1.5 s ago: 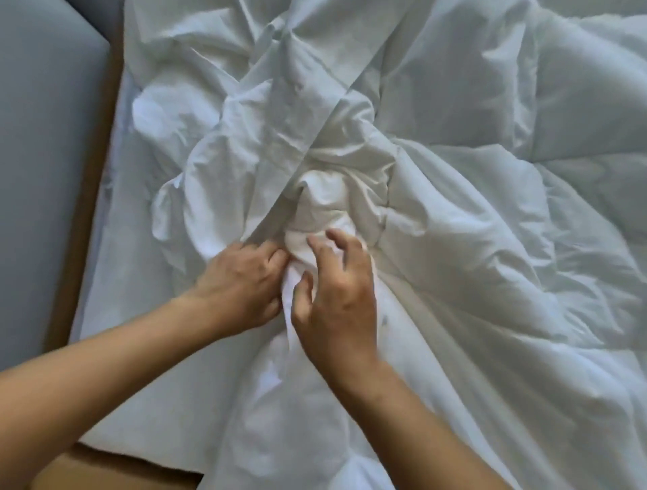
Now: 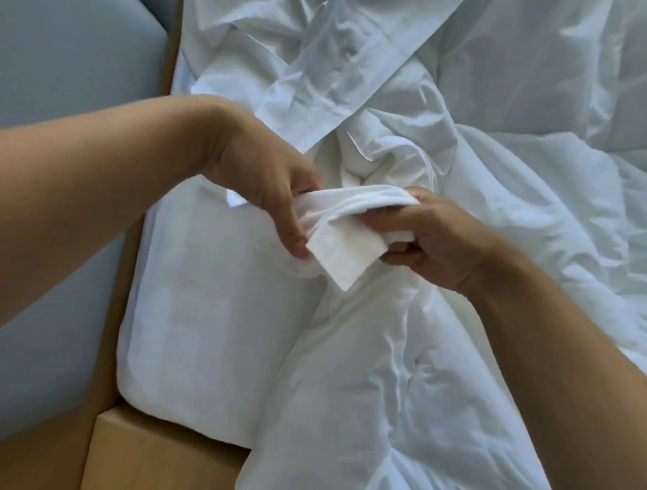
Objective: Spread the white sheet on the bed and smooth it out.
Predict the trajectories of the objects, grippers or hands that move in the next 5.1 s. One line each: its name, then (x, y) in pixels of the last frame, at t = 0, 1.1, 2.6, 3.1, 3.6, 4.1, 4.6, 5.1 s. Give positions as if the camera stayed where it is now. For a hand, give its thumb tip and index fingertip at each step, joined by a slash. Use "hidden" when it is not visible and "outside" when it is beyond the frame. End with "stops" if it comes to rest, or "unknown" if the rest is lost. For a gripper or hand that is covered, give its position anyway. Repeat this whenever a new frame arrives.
white sheet: (339, 207) (365, 178) (370, 131) (418, 131) (374, 156) (349, 140) (356, 112) (398, 93)
left hand: (296, 264)/(309, 253) (308, 247)/(337, 230) (332, 107)/(385, 80) (400, 173)/(456, 186) (321, 279)/(350, 255) (326, 147)/(336, 146) (352, 109)/(356, 95) (363, 168)/(395, 71)
right hand: (360, 221)/(350, 218) (417, 170)/(431, 170) (377, 194)/(393, 188) (376, 209)/(398, 213) (377, 213)/(379, 208) (344, 215)/(349, 195) (333, 200)/(365, 176) (396, 113)/(400, 133)

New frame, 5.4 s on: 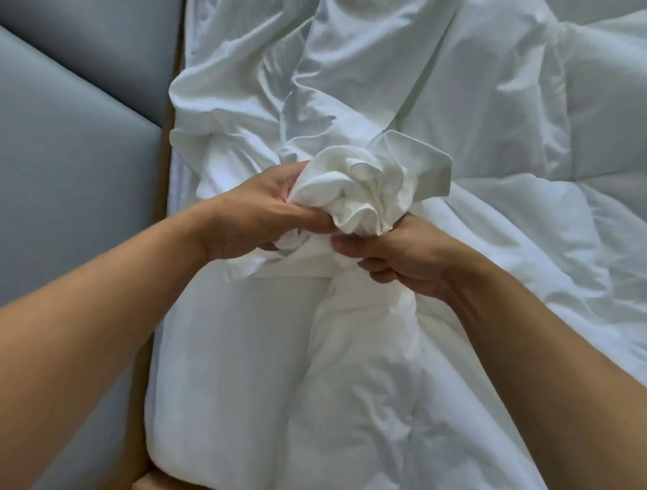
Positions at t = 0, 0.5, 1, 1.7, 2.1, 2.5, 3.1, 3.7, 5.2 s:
white sheet: (354, 187) (345, 206) (344, 202) (307, 184) (300, 200) (310, 203) (307, 184) (305, 207) (302, 179)
left hand: (336, 222)/(347, 190) (273, 239)/(285, 226) (289, 271)/(292, 249) (301, 208)/(314, 204) (263, 261)/(288, 249) (309, 203)/(324, 201) (303, 196)/(317, 204) (272, 269)/(292, 250) (257, 198)/(196, 147)
right hand: (329, 252)/(345, 238) (327, 257)/(339, 247) (313, 272)/(310, 258) (308, 220)/(314, 211) (317, 232)/(332, 228) (311, 251)/(317, 240) (330, 209)/(333, 207) (340, 241)/(339, 230) (318, 184)/(323, 202)

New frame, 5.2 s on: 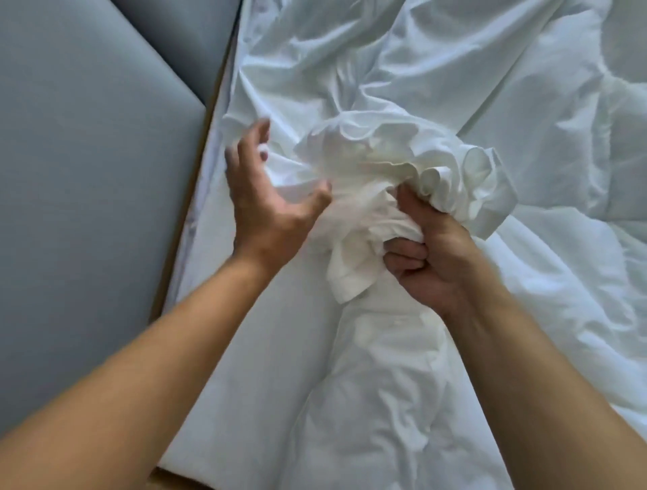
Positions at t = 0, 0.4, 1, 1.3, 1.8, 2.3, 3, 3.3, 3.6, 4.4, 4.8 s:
white sheet: (384, 177) (362, 182) (331, 194) (331, 201) (335, 209) (333, 213) (420, 220) (419, 203) (410, 189) (391, 192) (389, 187)
left hand: (335, 188)/(277, 129) (352, 239)/(362, 232) (239, 259)/(179, 209) (209, 284)/(207, 274) (242, 347)/(224, 332) (175, 418)/(191, 391) (413, 274)/(424, 257) (397, 263)/(429, 252) (394, 204)/(409, 207) (383, 201)/(408, 198) (352, 212)/(387, 203)
right hand: (398, 184)/(402, 201) (413, 176)/(423, 193) (401, 215)/(410, 225) (398, 224)/(411, 231) (412, 223)/(428, 232) (409, 225)/(422, 234) (418, 266)/(426, 264) (423, 232)/(429, 230) (417, 230)/(432, 226) (413, 255)/(438, 238) (445, 211)/(462, 219)

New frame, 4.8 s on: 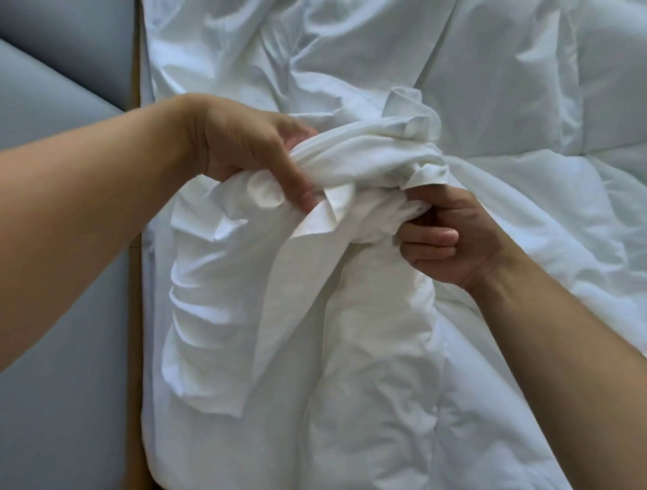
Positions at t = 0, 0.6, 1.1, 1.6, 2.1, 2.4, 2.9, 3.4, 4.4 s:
white sheet: (339, 177) (341, 198) (345, 193) (338, 202) (359, 187) (343, 199) (368, 180) (346, 202) (350, 195)
left hand: (302, 216)/(341, 195) (321, 258)/(355, 205) (329, 236)/(363, 211) (335, 245)/(371, 181) (357, 216)/(376, 192) (334, 234)/(380, 187) (344, 218)/(339, 221) (320, 249)/(369, 213) (369, 238)/(337, 179)
right hand: (408, 190)/(427, 198) (391, 211)/(402, 209) (366, 200)/(380, 205) (359, 202)/(366, 203) (358, 218)/(371, 217) (351, 222)/(365, 220) (350, 229)/(352, 226) (348, 223)/(363, 217) (370, 203)/(397, 206)

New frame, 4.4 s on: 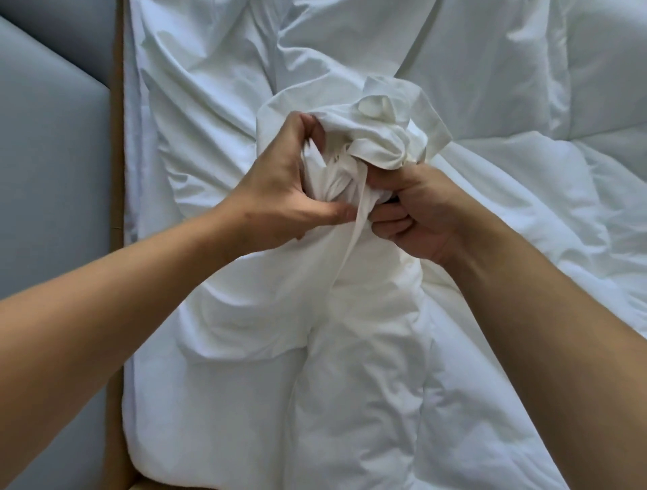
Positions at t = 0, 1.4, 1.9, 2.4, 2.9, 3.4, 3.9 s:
white sheet: (339, 167) (332, 179) (317, 180) (310, 172) (318, 188) (300, 192) (297, 197)
left hand: (357, 211)/(325, 148) (308, 237)/(320, 212) (310, 174)/(308, 161) (307, 159)/(283, 153) (308, 234)/(313, 221) (280, 262)/(285, 243) (302, 181)/(292, 187)
right hand: (358, 178)/(385, 180) (364, 186)/(398, 177) (333, 254)/(369, 219) (324, 213)/(349, 203) (350, 189)/(363, 184) (349, 219)/(372, 197) (302, 226)/(330, 217)

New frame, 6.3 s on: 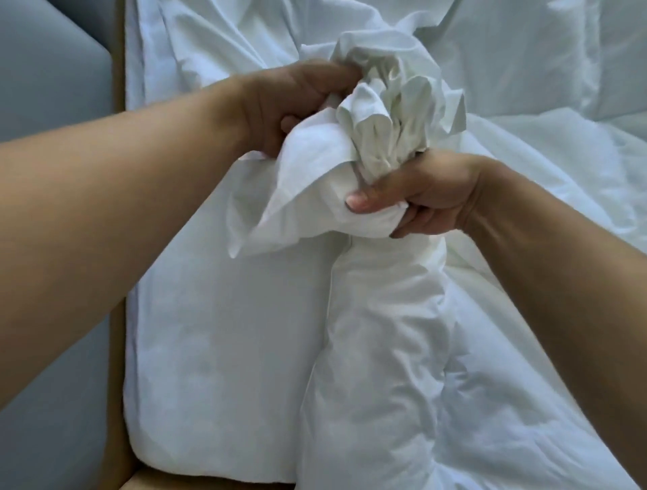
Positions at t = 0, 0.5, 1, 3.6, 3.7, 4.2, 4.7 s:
white sheet: (354, 141) (374, 126) (349, 88) hidden hidden (339, 71) (329, 81)
right hand: (348, 212)/(354, 205) (401, 132)/(431, 124) (444, 61)/(450, 98) unknown

